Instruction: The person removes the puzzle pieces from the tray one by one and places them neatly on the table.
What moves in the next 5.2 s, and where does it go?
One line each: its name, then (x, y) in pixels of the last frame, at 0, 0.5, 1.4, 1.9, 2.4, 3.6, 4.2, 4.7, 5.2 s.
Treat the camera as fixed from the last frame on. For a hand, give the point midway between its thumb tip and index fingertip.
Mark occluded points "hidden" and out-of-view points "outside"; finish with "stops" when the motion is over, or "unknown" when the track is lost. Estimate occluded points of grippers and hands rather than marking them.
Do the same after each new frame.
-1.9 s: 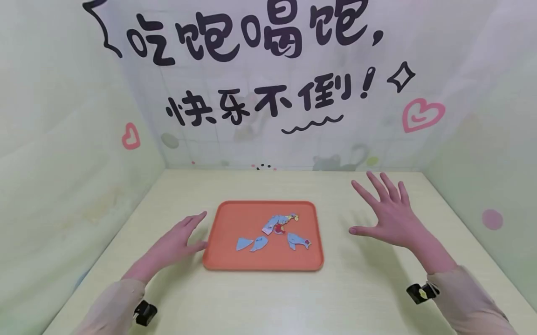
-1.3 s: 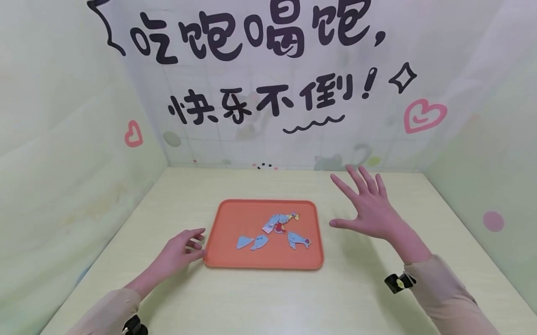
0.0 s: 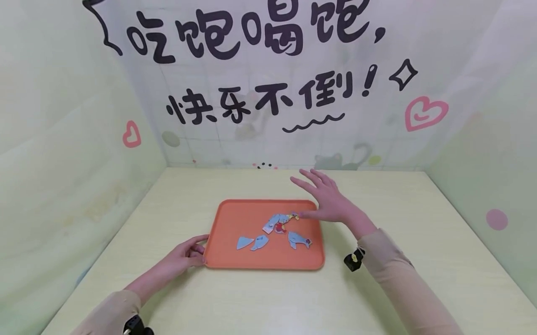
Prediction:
blue and yellow puzzle piece: (289, 217) (289, 217) (289, 217) (290, 218) (290, 217) (304, 198) (331, 193) (335, 202) (333, 204)
right hand: (286, 196) (277, 201) (278, 214) (279, 217) (281, 218) (298, 200) (325, 194) (329, 202) (328, 205)

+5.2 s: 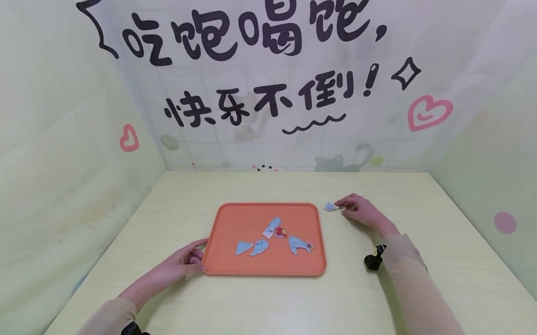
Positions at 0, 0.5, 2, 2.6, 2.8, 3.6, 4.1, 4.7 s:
right hand: (330, 208) (329, 207) (280, 192) (262, 207) (260, 212) (263, 226) (263, 227) (263, 220)

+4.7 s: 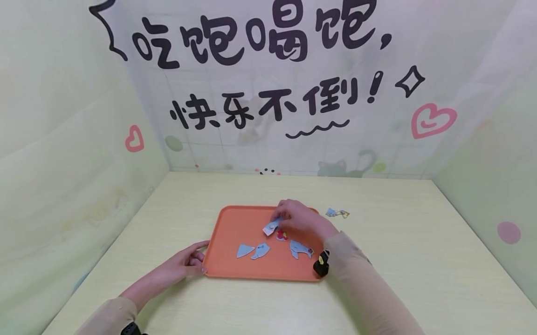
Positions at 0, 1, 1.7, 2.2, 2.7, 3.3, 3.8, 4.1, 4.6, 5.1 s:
long blue and lilac puzzle piece: (273, 226) (302, 201) (342, 189) (366, 197) (367, 206) (364, 213) stops
right hand: (266, 223) (295, 199) (335, 189) (358, 196) (359, 205) (357, 211) (356, 211) (357, 210) (356, 199) (337, 185)

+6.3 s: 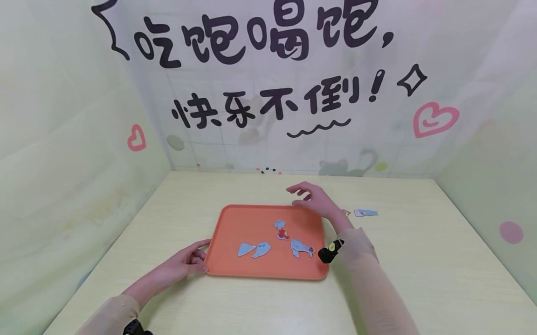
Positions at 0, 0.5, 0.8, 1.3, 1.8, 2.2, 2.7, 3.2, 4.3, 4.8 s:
small blue puzzle piece: (279, 224) (279, 224) (279, 224) (281, 224) (281, 222) (286, 211) (303, 195) (323, 185) (378, 183) (392, 196)
right hand: (281, 196) (271, 212) (270, 218) (271, 223) (273, 220) (277, 209) (294, 193) (314, 184) (369, 182) (383, 194)

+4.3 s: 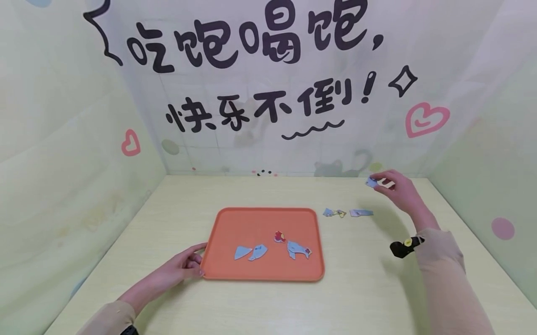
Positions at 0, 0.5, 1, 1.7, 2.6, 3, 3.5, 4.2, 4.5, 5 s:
small blue puzzle piece: (372, 183) (386, 195) (386, 206) (384, 213) stops
right hand: (363, 182) (377, 194) (377, 204) (374, 211) (374, 211) (370, 199) (345, 185) (295, 193) (280, 201) (266, 223)

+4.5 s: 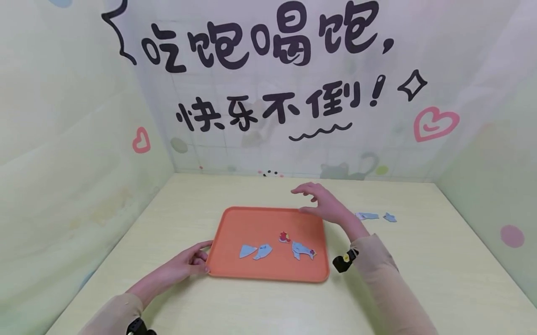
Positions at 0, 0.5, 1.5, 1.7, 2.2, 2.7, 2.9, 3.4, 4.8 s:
small red puzzle piece: (284, 237) (284, 237) (284, 236) (284, 236) (285, 235) (283, 237) (282, 236) (287, 229) (374, 185)
right hand: (286, 201) (272, 222) (272, 239) (273, 238) (275, 237) (274, 239) (274, 238) (276, 230) (362, 187)

